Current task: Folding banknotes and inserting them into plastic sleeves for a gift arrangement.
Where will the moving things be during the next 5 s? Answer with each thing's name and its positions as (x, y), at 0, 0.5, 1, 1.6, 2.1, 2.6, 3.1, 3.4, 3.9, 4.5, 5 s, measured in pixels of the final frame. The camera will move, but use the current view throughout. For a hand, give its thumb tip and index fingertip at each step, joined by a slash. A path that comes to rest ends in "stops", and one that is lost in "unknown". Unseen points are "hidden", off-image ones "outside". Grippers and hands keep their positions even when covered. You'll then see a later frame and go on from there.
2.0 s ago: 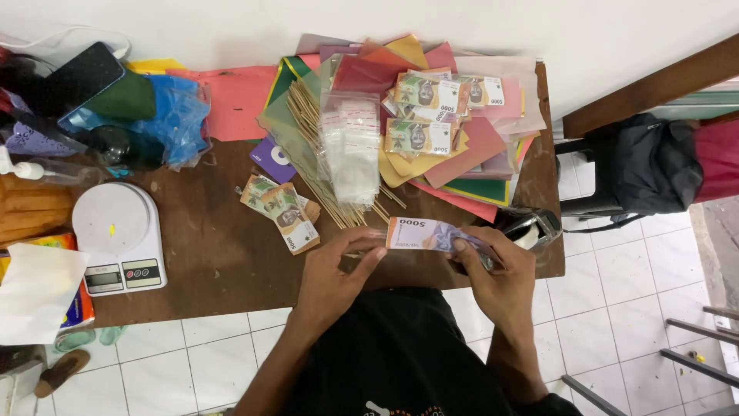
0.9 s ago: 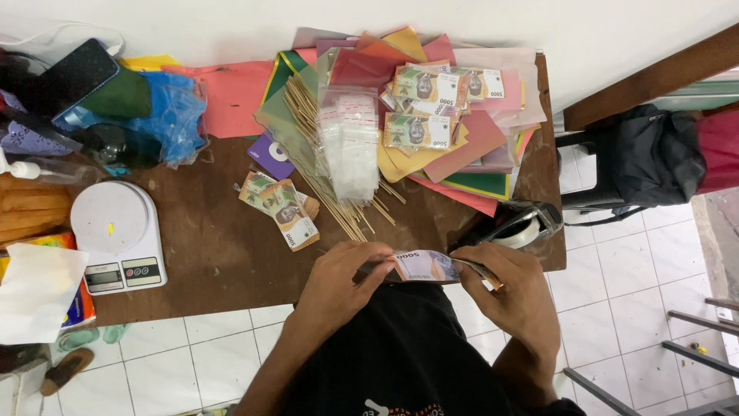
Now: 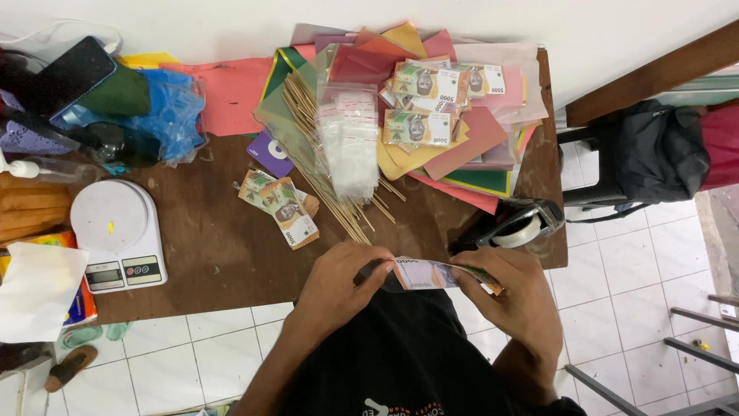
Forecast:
5000 rupiah banknote: (443, 273) (447, 274) (448, 275) (447, 275) (443, 273) (435, 279) (427, 265) (425, 264) (414, 260) (401, 259) (392, 249)
clear plastic sleeve: (400, 272) (400, 272) (403, 273) (403, 276) (399, 275) (397, 278) (394, 268) (395, 268) (393, 264) (388, 265) (388, 253)
left hand: (389, 265)/(391, 263) (391, 266)/(393, 261) (394, 270)/(392, 264) (394, 276)/(398, 271) (386, 276)/(394, 258) (388, 276)/(396, 262) (383, 267)/(392, 254) (388, 270)/(393, 256) (381, 260)/(386, 249) (383, 258)/(387, 245) (381, 246)/(384, 237)
right hand: (453, 272)/(454, 262) (457, 271)/(458, 263) (459, 272)/(458, 262) (456, 272)/(457, 265) (454, 271)/(453, 262) (445, 275)/(437, 264) (440, 264)/(434, 253) (440, 259)/(437, 248) (432, 255)/(431, 249) (416, 255)/(414, 244) (401, 249)/(399, 244)

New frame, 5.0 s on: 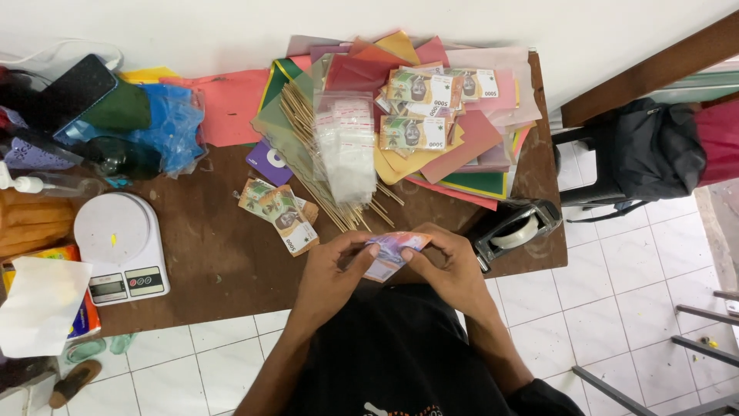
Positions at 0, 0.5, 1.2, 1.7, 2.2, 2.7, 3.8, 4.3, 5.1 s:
5000 rupiah banknote: (390, 252) (390, 249) (389, 249) (383, 257) (374, 267) (373, 269) (383, 275) (376, 280) (384, 261)
clear plastic sleeve: (386, 257) (386, 253) (389, 250) (383, 257) (374, 266) (373, 268) (383, 275) (376, 280) (384, 261)
left hand: (379, 249)/(382, 240) (379, 245)/(385, 237) (384, 242)/(390, 235) (379, 234)/(387, 225) (368, 228)/(384, 226) (370, 230)/(386, 228) (376, 242)/(381, 226) (372, 245)/(381, 244) (383, 240)/(387, 236)
right hand: (399, 251)/(397, 246) (399, 246)/(405, 247) (395, 241)/(396, 238) (392, 239)/(393, 229) (380, 245)/(382, 234) (376, 249)/(381, 237) (403, 237)/(400, 225) (414, 230)/(400, 238) (399, 242)/(397, 239)

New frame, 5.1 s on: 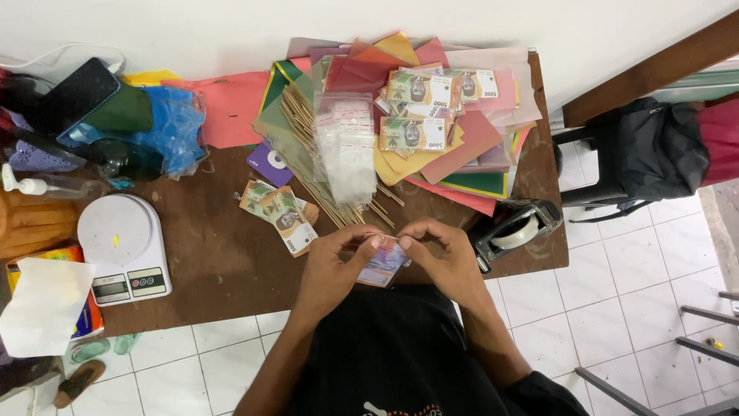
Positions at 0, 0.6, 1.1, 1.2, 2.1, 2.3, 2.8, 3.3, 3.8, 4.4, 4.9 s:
5000 rupiah banknote: (383, 261) (381, 264) (378, 267) (375, 266) (382, 265) (378, 265) (389, 276) (390, 275) (388, 266) (389, 265) (395, 267)
clear plastic sleeve: (383, 261) (381, 264) (378, 267) (375, 266) (382, 265) (378, 265) (389, 276) (390, 275) (388, 266) (389, 265) (395, 267)
left hand: (382, 240)/(387, 236) (383, 243)/(387, 237) (377, 243)/(383, 242) (371, 242)/(379, 241) (380, 249)/(382, 243) (378, 248)/(380, 242) (392, 262)/(393, 254) (390, 261)/(393, 255) (388, 252)/(392, 247) (388, 254)/(391, 249) (394, 254)/(397, 251)
right hand: (398, 241)/(397, 239) (389, 244)/(389, 242) (397, 245)/(397, 248) (401, 247)/(399, 249) (443, 250)/(441, 244) (501, 249)/(497, 249) (491, 260)/(489, 260) (489, 263)/(487, 263) (485, 274)/(479, 279) (477, 265)/(466, 273) (473, 267)/(466, 271)

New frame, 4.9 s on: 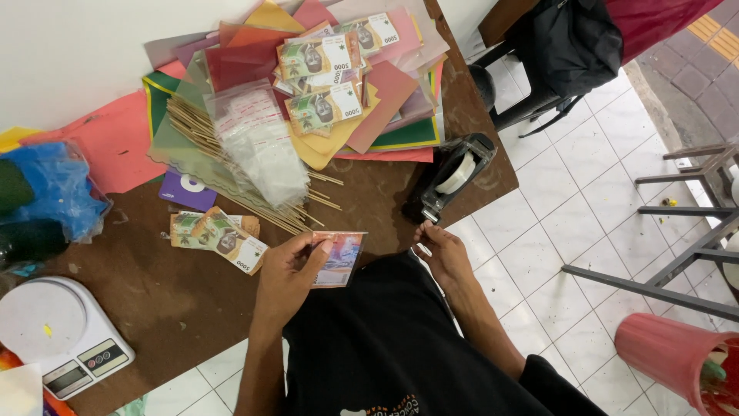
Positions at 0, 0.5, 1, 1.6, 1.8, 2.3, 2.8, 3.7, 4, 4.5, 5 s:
5000 rupiah banknote: (336, 258) (337, 259) (339, 257) (342, 257) (344, 257) (333, 253) (332, 240) (332, 244) (333, 246) (330, 247) (312, 239)
clear plastic sleeve: (336, 258) (337, 259) (339, 257) (342, 257) (344, 257) (333, 253) (332, 240) (332, 244) (333, 246) (330, 247) (312, 239)
left hand: (330, 246)/(335, 240) (332, 247)/(337, 243) (333, 246)/(338, 238) (336, 244)/(340, 235) (337, 243)/(342, 235) (324, 240)/(327, 234) (319, 227)/(323, 220) (322, 236)/(327, 225) (325, 239)/(328, 225) (319, 237)/(325, 236) (288, 228)/(292, 219)
right hand: (426, 222)/(420, 229) (426, 222)/(420, 229) (426, 221)/(421, 230) (425, 221)/(421, 230) (424, 223)/(419, 229) (396, 234)/(391, 240) (351, 250)/(355, 201) (342, 232)/(351, 184) (341, 232)/(349, 185) (334, 234)/(347, 185) (342, 241)/(337, 226)

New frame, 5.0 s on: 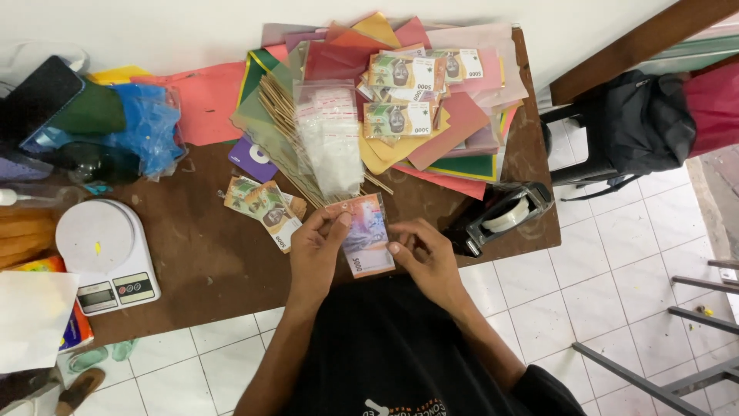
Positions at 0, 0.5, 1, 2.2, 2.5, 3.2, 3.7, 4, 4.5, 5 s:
5000 rupiah banknote: (365, 235) (403, 174) (410, 93) (397, 95) stops
clear plastic sleeve: (365, 235) (403, 174) (410, 93) (397, 95) stops
5000 rupiah banknote: (275, 216) (275, 216) (275, 216) (275, 216) (275, 216) (275, 213) (268, 198) (265, 207) (273, 214) (277, 209)
clear plastic sleeve: hidden hidden hidden (334, 170) (316, 219) (275, 229) (251, 241) (252, 242) (254, 247) (294, 232)
left hand: (347, 217)/(352, 210) (317, 218)/(313, 202) (297, 226)/(262, 209) (294, 223)/(289, 211) (318, 196)/(319, 195) (279, 232)/(280, 229) (249, 208)/(250, 215) (246, 203)/(239, 226) (247, 217)/(248, 229) (261, 212)/(265, 205)
right hand: (390, 244)/(389, 229) (421, 188)/(422, 186) (418, 113)/(417, 106) (359, 196)/(354, 190) (349, 241)/(337, 233) (289, 221)/(300, 209) (279, 207)/(286, 200) (274, 224)/(276, 215) (292, 219)/(291, 205) (298, 219)/(301, 215)

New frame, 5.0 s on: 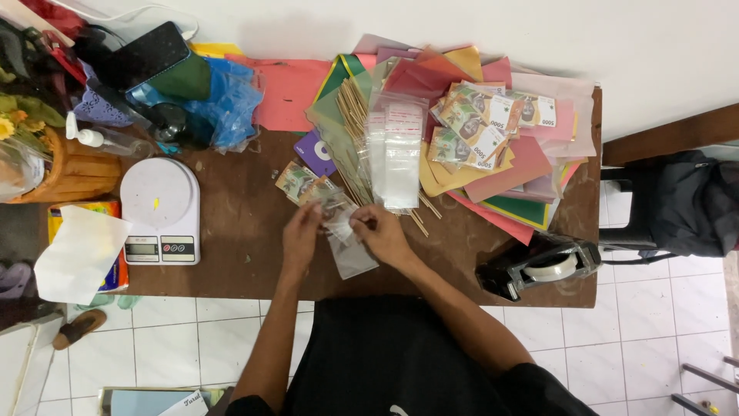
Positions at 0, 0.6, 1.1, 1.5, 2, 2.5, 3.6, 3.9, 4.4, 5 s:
5000 rupiah banknote: (329, 206) (329, 206) (329, 206) (334, 208) (348, 217) (420, 237) (437, 238) (453, 238) (420, 228) (435, 243)
clear plastic sleeve: (344, 235) (374, 215) (377, 217) (395, 216) (405, 231) (405, 223) (394, 205) (409, 204) (411, 192) (409, 205)
left hand: (320, 209)/(322, 201) (261, 160)/(254, 137) (313, 203)/(313, 190) (333, 210)/(302, 192) (360, 229)/(322, 196) (403, 235)/(397, 217) (388, 226)/(387, 219) (404, 232)/(411, 223) (416, 219)/(416, 220) (412, 233)/(410, 236)
right hand: (350, 223)/(353, 219) (385, 231)/(385, 228) (390, 237)/(390, 234) (406, 230)/(407, 224) (413, 226)/(421, 213) (424, 232)/(424, 232) (444, 235)/(443, 234) (459, 244)/(453, 236) (461, 243)/(447, 232) (449, 242)/(447, 235)

